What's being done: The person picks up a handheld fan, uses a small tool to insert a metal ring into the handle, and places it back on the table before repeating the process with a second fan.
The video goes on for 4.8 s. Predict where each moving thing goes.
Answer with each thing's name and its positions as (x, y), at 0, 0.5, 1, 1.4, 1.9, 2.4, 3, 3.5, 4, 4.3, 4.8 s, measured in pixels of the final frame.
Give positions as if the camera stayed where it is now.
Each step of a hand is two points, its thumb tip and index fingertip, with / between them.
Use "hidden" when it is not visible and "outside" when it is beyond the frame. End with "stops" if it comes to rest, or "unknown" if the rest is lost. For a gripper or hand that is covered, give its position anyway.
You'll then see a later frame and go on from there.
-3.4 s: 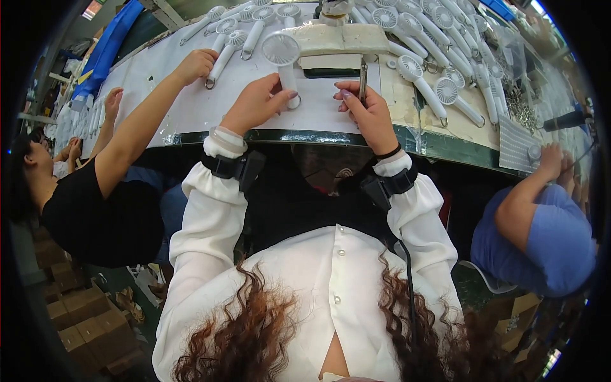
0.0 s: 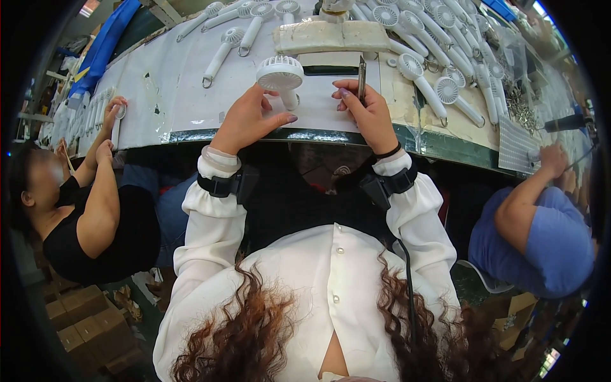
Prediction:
white handheld fan with metal ring: (284, 84) (284, 84) (287, 84) (217, 53) (150, 73) (138, 69) stops
white handheld fan with metal ring: (222, 53) (222, 53) (222, 53) (222, 53) (222, 53) (222, 53) (225, 51) (222, 46) (279, 60) (298, 78) (293, 79)
slim metal utility knife: (362, 81) (361, 81) (365, 85) (368, 88) (368, 91) (367, 88) (360, 86) (360, 87) (337, 82) (352, 77) (353, 80)
left hand: (294, 119)/(271, 98) (294, 120)/(268, 105) (295, 115)/(274, 101) (247, 81)/(237, 72) (160, 80)/(157, 78) (215, 57)/(204, 51) (228, 66)/(217, 57) (226, 60)/(231, 52) (291, 74)/(293, 59) (305, 99)/(302, 82) (299, 99)/(293, 80)

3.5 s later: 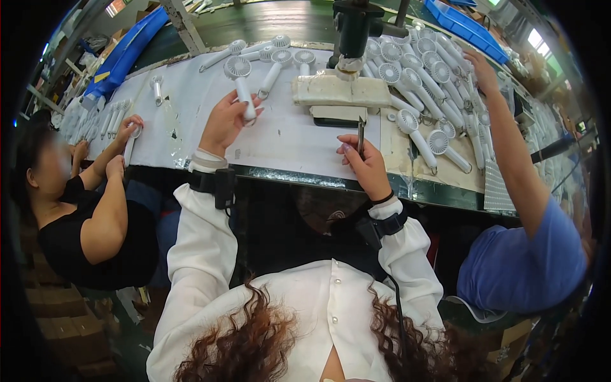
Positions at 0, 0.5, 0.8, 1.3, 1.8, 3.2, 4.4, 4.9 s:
white handheld fan with metal ring: (243, 88) (295, 111) (309, 128) (305, 129) (304, 134) (311, 185) (296, 164) (291, 166)
slim metal utility knife: (361, 138) (342, 133) (355, 129) (356, 132) (355, 132) (334, 139) (331, 149) (324, 151)
left hand: (243, 101)/(248, 93) (303, 123)/(305, 109) (313, 147)/(311, 130) (307, 146)/(303, 128) (309, 153)/(306, 136) (304, 184)/(322, 173) (296, 170)/(295, 146) (290, 169)/(289, 148)
right hand: (345, 147)/(338, 138) (331, 143)/(325, 132) (341, 139)/(335, 128) (341, 140)/(334, 133) (341, 141)/(333, 133) (332, 148)/(329, 135) (338, 160)/(325, 144) (332, 163)/(319, 147)

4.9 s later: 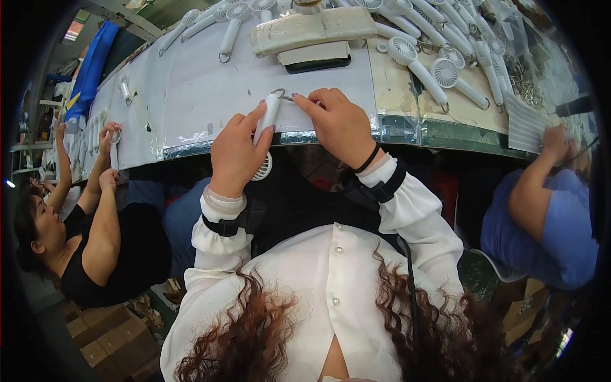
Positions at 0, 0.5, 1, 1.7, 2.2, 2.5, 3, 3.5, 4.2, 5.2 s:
white handheld fan with metal ring: (265, 129) (265, 129) (265, 129) (265, 128) (264, 129) (265, 129) (264, 128) (268, 131) (278, 151) (270, 76)
slim metal utility knife: (305, 102) (304, 103) (303, 105) (303, 103) (303, 104) (303, 105) (304, 102) (320, 93) (316, 94) (329, 71)
left hand: (270, 131)/(264, 106) (270, 131)/(265, 107) (271, 130)/(267, 105) (270, 130)/(266, 106) (270, 131)/(266, 106) (270, 130)/(266, 105) (270, 128)/(265, 105) (274, 138)/(270, 108) (275, 148)/(284, 121) (266, 87)/(266, 74)
right hand: (318, 114)/(297, 98) (318, 116)/(295, 99) (317, 119)/(296, 102) (317, 118)/(295, 100) (317, 117)/(295, 100) (317, 118)/(295, 103) (319, 116)/(298, 96) (315, 107)/(309, 88) (307, 103)/(301, 92) (325, 83)/(320, 70)

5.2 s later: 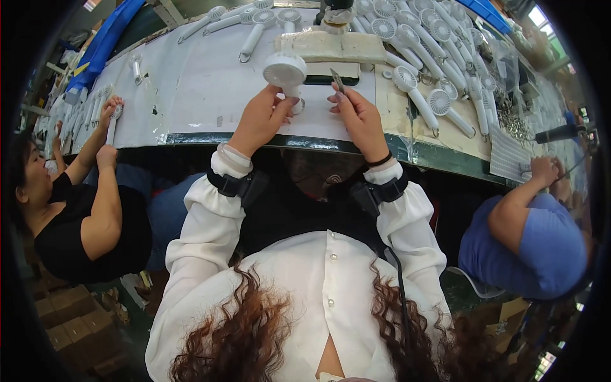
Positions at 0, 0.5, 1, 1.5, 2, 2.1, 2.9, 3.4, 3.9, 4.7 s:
white handheld fan with metal ring: (288, 83) (290, 86) (284, 88) (297, 82) (292, 86) (292, 86) (284, 89) (287, 82) (285, 96) (301, 153)
slim metal utility knife: (341, 88) (332, 94) (332, 96) (332, 96) (332, 96) (333, 95) (332, 96) (332, 95) (333, 96) (338, 103)
left hand: (284, 91)/(284, 80) (295, 105)/(292, 93) (294, 106)/(293, 90) (302, 98)/(292, 91) (302, 104)/(293, 97) (302, 105)/(292, 97) (301, 108)/(293, 98) (299, 101)/(291, 93) (296, 114)/(292, 97) (313, 146)/(323, 134)
right hand: (336, 98)/(332, 86) (338, 104)/(336, 90) (336, 106)/(335, 90) (335, 106)/(335, 90) (334, 106)/(335, 90) (335, 106)/(335, 90) (335, 107)/(335, 91) (335, 106)/(335, 91) (335, 107)/(336, 90) (327, 100)/(316, 100)

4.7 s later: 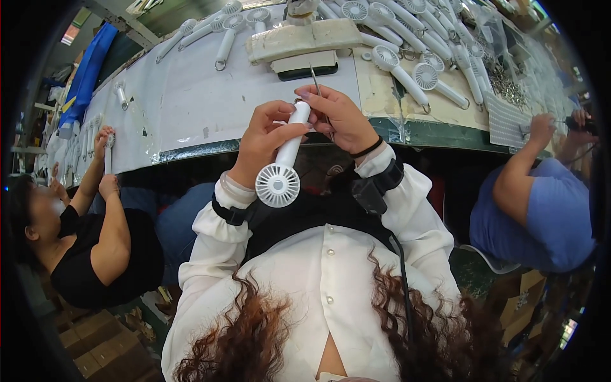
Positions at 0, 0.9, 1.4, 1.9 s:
white handheld fan with metal ring: (288, 151) (277, 135) stops
slim metal utility knife: (319, 95) (321, 90) (311, 108) (310, 108)
left hand: (300, 142)/(306, 129) (274, 129)/(284, 107) stops
right hand: (306, 93)/(296, 95) (325, 102)/(318, 85) (330, 118)/(309, 99) (332, 118)/(309, 102)

